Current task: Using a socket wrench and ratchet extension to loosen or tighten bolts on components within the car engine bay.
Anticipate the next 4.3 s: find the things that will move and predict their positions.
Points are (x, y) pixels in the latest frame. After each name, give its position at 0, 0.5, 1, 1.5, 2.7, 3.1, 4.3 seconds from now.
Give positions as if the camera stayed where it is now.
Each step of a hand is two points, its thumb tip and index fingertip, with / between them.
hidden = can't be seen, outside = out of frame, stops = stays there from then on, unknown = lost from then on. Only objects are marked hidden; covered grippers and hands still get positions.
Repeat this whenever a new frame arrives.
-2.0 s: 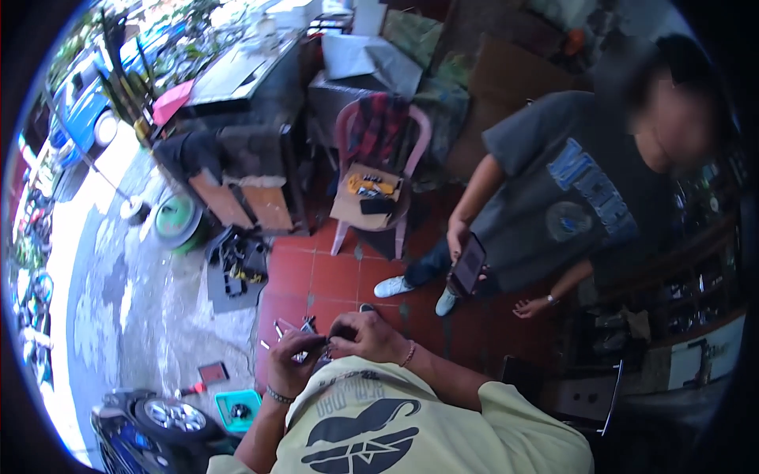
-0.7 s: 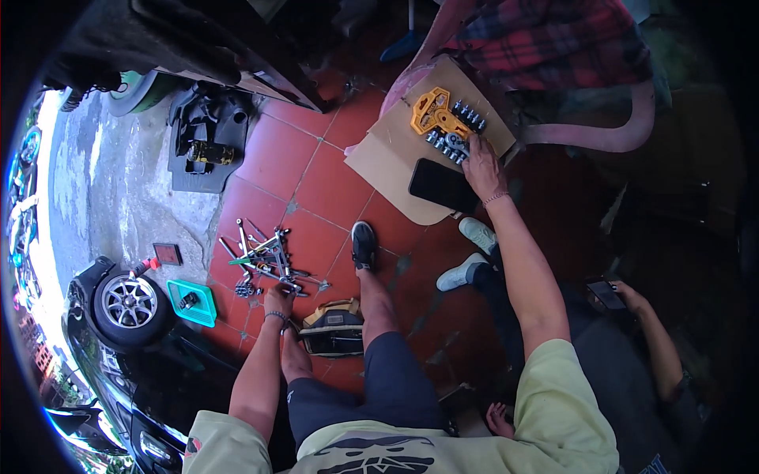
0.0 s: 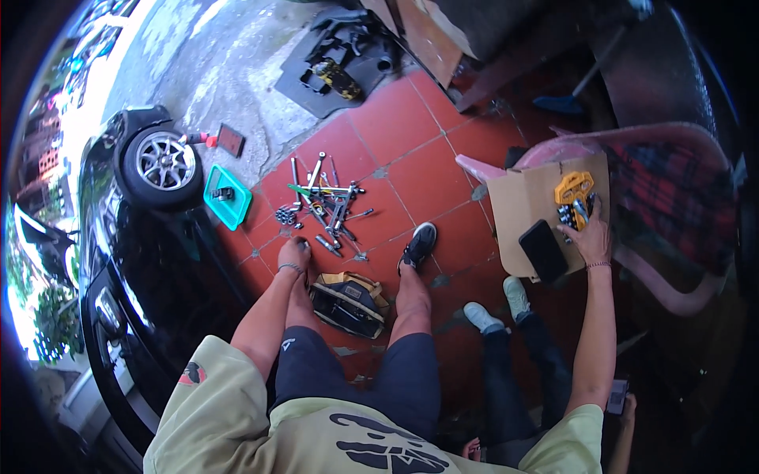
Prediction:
yellow socket set holder: (575, 198) (569, 191) (573, 209) (566, 209) (248, 6) (87, 74) (69, 124)
red-handled ratchet wrench: hidden hidden hidden hidden outside (87, 52) (65, 103)
left hand: (307, 247)/(304, 239) (262, 320)/(259, 317) (250, 240)/(251, 240) (261, 281)/(263, 281) (140, 147)/(145, 146) (71, 98)/(83, 87) (65, 131)/(68, 133)
right hand: (564, 224)/(600, 191) (558, 214)/(582, 190) (569, 222)/(594, 199) (558, 212)/(589, 185) outside (86, 63)/(90, 60) (65, 105)/(68, 105)

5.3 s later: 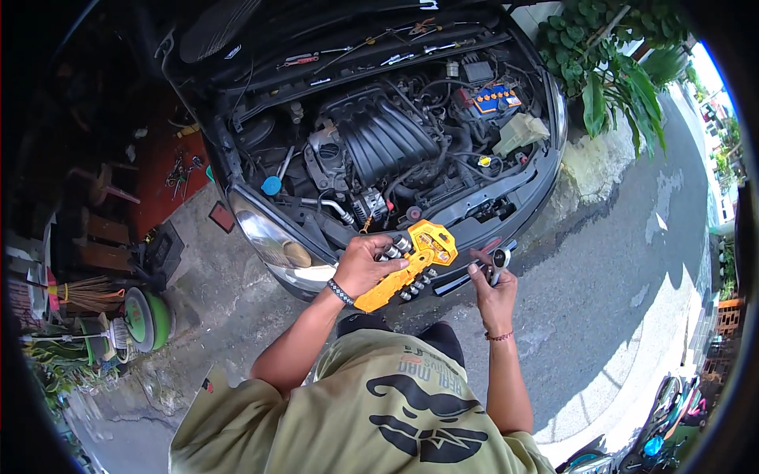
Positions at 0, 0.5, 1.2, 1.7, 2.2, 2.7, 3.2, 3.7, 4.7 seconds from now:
yellow socket set holder: (407, 264) (441, 233) (442, 275) (438, 283) (437, 282) (442, 284) (442, 283) (437, 290) (435, 281)
red-handled ratchet wrench: (497, 265) (504, 198) (457, 220) (452, 209) (433, 219) (426, 233) (412, 231) (476, 153) (471, 192)
small chrome socket: hidden hidden hidden hidden hidden hidden (439, 257) (465, 183) (458, 180)
left hand: (405, 265)/(401, 252) (439, 232)/(426, 218) (453, 261)/(433, 262) (440, 274)/(437, 254) (426, 261)/(427, 259) (443, 278)/(429, 273) (433, 283)/(426, 275) (435, 288)/(422, 280) (435, 280)/(422, 273)
right hand: (471, 267)/(472, 256) (483, 209)/(481, 200) (457, 251)/(464, 241) (446, 239)/(443, 239) (431, 242)/(437, 244) (439, 261)/(446, 248) (426, 263)/(433, 251) (472, 166)/(455, 181) (468, 172)/(452, 182)

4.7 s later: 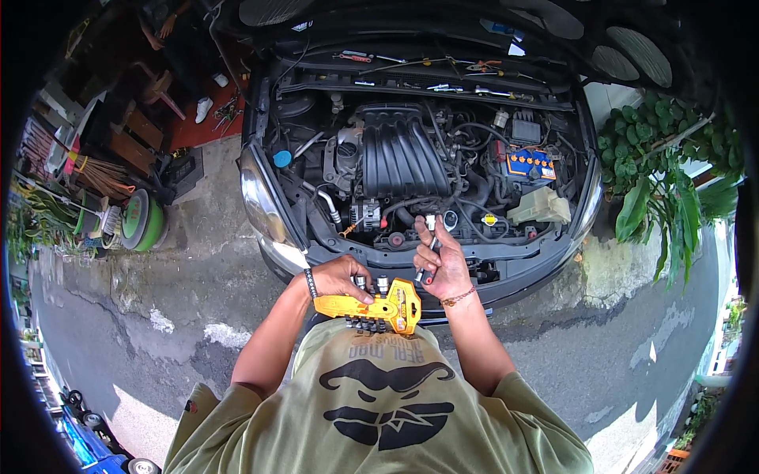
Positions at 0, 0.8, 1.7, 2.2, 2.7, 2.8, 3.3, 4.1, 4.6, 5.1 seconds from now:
yellow socket set holder: (370, 306) (371, 304) (372, 302) (371, 301) (371, 302) (372, 302) (368, 275) (368, 52) stops
red-handled ratchet wrench: (439, 239) (466, 231) (457, 235) (456, 238) (451, 234) (451, 234) (473, 233) (466, 314) (465, 255) (427, 271)
small chrome socket: (431, 222) (429, 228) (417, 232) (415, 237) (413, 242) (413, 242) (437, 235) (442, 314) (436, 255) (374, 258)
left hand: (370, 305)/(364, 293) (372, 302)/(366, 291) (372, 299)/(366, 289) (371, 298)/(366, 288) (371, 299)/(365, 289) (372, 299)/(366, 289) (366, 265)/(362, 262) (360, 50)/(359, 52) (416, 230)/(423, 216) (380, 261)/(385, 251)
right hand: (444, 218)/(424, 221) (424, 234)/(426, 220) (418, 236)/(420, 223) (415, 243)/(418, 230) (412, 243)/(415, 234) (413, 244)/(415, 234) (437, 236)/(440, 232) (445, 310)/(445, 316) (443, 253)/(442, 266) (424, 261)/(406, 266)

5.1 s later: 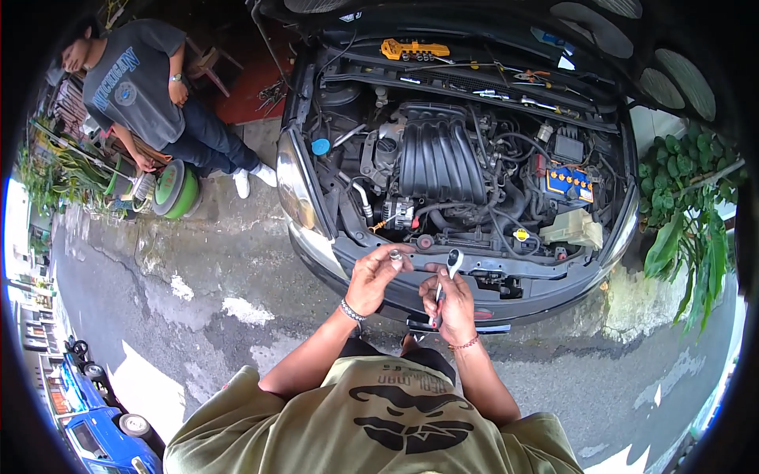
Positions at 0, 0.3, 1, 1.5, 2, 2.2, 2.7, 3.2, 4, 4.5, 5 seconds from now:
red-handled ratchet wrench: (448, 278) (414, 300) (360, 325) (405, 338) (375, 352) (358, 364) (381, 307) (371, 313) (372, 322) stops
chrome extension bar: hidden hidden hidden (363, 325) (346, 328) (350, 335) (344, 321) (327, 326) (335, 294) (336, 294) (318, 272)
small chrome socket: (396, 257) (376, 305) (326, 331) (324, 321) (325, 322) (325, 322) (325, 322) (302, 327) (306, 305) (306, 306) hidden
left hand: (402, 262)/(409, 252) (377, 308)/(392, 302) (341, 335)/(348, 330) (348, 325)/(352, 314) (347, 312)/(333, 315) (349, 316)/(335, 318) (343, 335)/(339, 328) (321, 333)/(325, 326) (323, 302)/(326, 307) (324, 301)/(328, 308) (328, 290)/(331, 293)
right hand: (447, 267)/(428, 270) (415, 284)/(401, 285) (350, 322)/(353, 295) (380, 338)/(379, 332) (367, 352)/(359, 338) (374, 361)/(358, 342) (359, 313)/(366, 328) (351, 319)/(347, 322) (375, 315)/(370, 281) (369, 314)/(368, 283) (369, 320)/(371, 283)

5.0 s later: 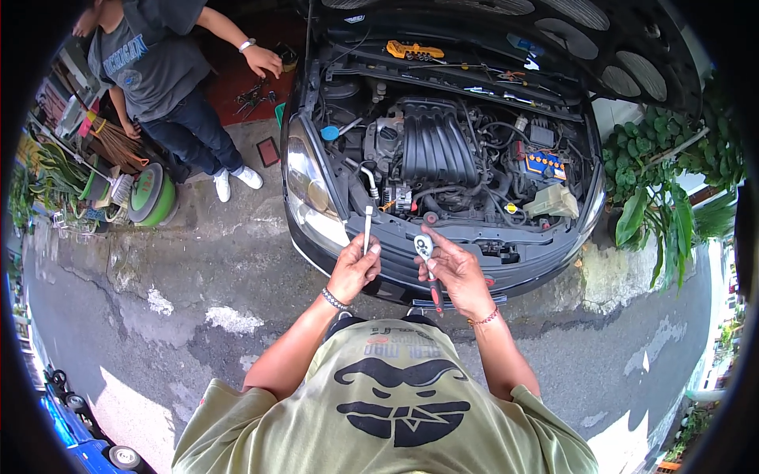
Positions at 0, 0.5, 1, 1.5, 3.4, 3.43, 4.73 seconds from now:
red-handled ratchet wrench: (428, 264) (422, 260) (419, 262) (424, 274) (416, 283) (416, 283) (432, 272)
chrome extension bar: (368, 230) (387, 236) (384, 239) (387, 238) (384, 246) (384, 246) (403, 260)
left hand: (380, 245)/(380, 250) (402, 258)/(405, 252) (411, 268)/(404, 262) (406, 257)/(406, 241) (399, 265)/(401, 260) (399, 265)/(401, 260) (393, 266)/(395, 260)
right hand: (428, 264)/(425, 231) (425, 271)/(431, 244) (423, 272)/(421, 255) (425, 268)/(413, 265) (422, 274)/(416, 275) (421, 274)/(416, 275) (443, 252)/(423, 241)

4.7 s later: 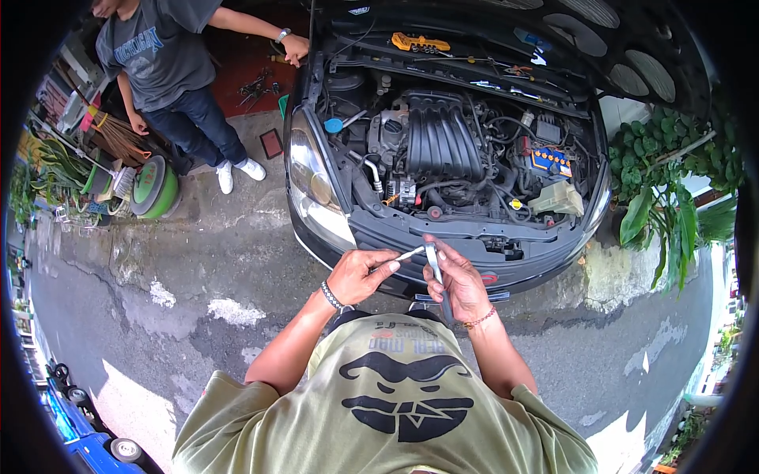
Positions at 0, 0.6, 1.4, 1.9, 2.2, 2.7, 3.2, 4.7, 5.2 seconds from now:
red-handled ratchet wrench: (435, 269) (437, 266) (419, 245) (425, 244) (426, 242) (423, 237) (407, 244) (389, 248) (399, 248)
chrome extension bar: (406, 256) (406, 264) (392, 245) (383, 248) (378, 264) (391, 274) (403, 277) hidden hidden
left hand: (396, 262)/(398, 256) (398, 268)/(401, 264) (385, 250)/(385, 266) (381, 246)/(392, 258) (385, 252)/(399, 259) (390, 266)/(410, 277) (401, 279)/(408, 280) (385, 276)/(392, 278) (390, 277)/(399, 275)
right hand: (447, 249)/(427, 237) (445, 255)/(423, 249) (434, 254)/(420, 236) (460, 244)/(435, 236) (472, 227)/(434, 239) (426, 244)/(422, 243) (411, 255)/(411, 254) (409, 251)/(398, 225) (420, 250)/(413, 224)

